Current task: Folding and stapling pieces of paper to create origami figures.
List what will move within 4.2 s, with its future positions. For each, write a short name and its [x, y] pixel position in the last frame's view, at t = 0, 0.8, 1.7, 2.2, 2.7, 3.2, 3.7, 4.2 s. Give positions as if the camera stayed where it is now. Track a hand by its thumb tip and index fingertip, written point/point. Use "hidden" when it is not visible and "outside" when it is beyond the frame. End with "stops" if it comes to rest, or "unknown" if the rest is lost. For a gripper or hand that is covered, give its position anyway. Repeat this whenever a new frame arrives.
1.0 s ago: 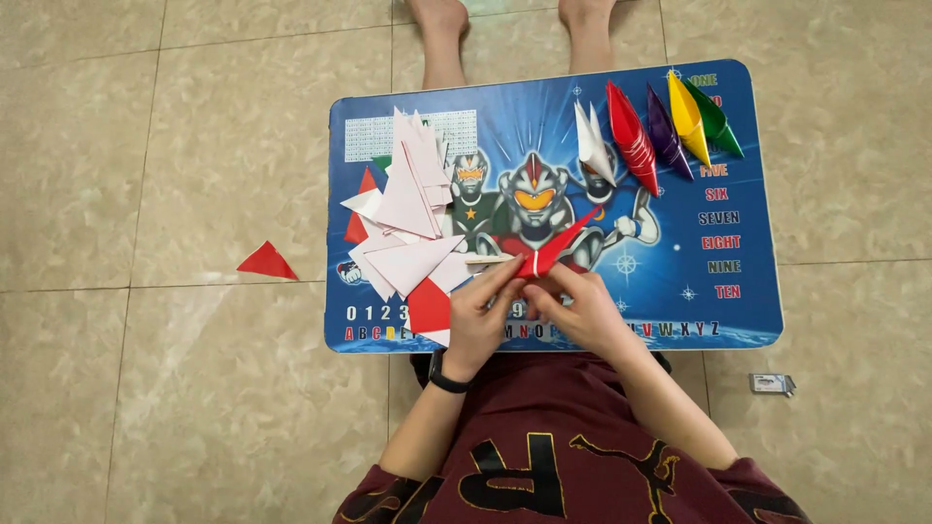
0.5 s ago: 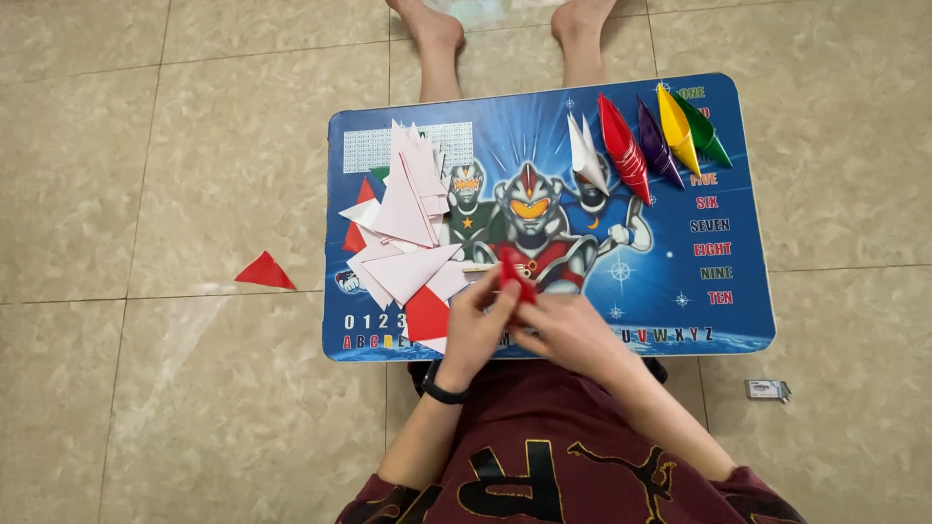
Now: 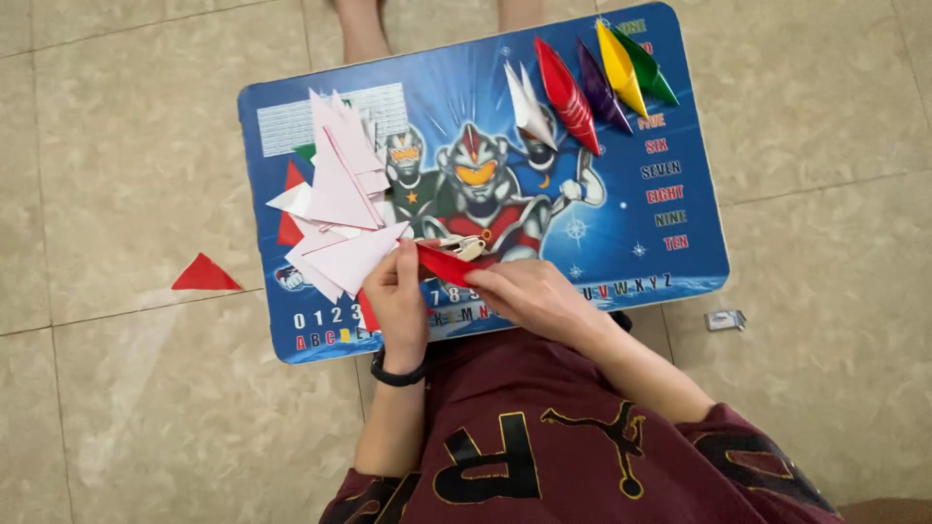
red folded paper petal: [449, 265] [460, 244] [452, 223] [491, 97] [545, 60] [549, 89] [599, 70] [599, 70]
left hand: [408, 243]/[437, 243] [402, 236]/[432, 229] [484, 246]/[476, 244] [522, 130]/[525, 121] [566, 85]/[563, 89] [565, 105]/[554, 107] [531, 178]/[551, 154] [443, 268]/[456, 253]
right hand: [484, 299]/[476, 277] [515, 255]/[506, 224] [560, 176]/[577, 158] [586, 150]/[603, 146] [583, 143]/[599, 142] [770, 175]/[764, 170] [636, 292]/[632, 277] [633, 351]/[626, 308]

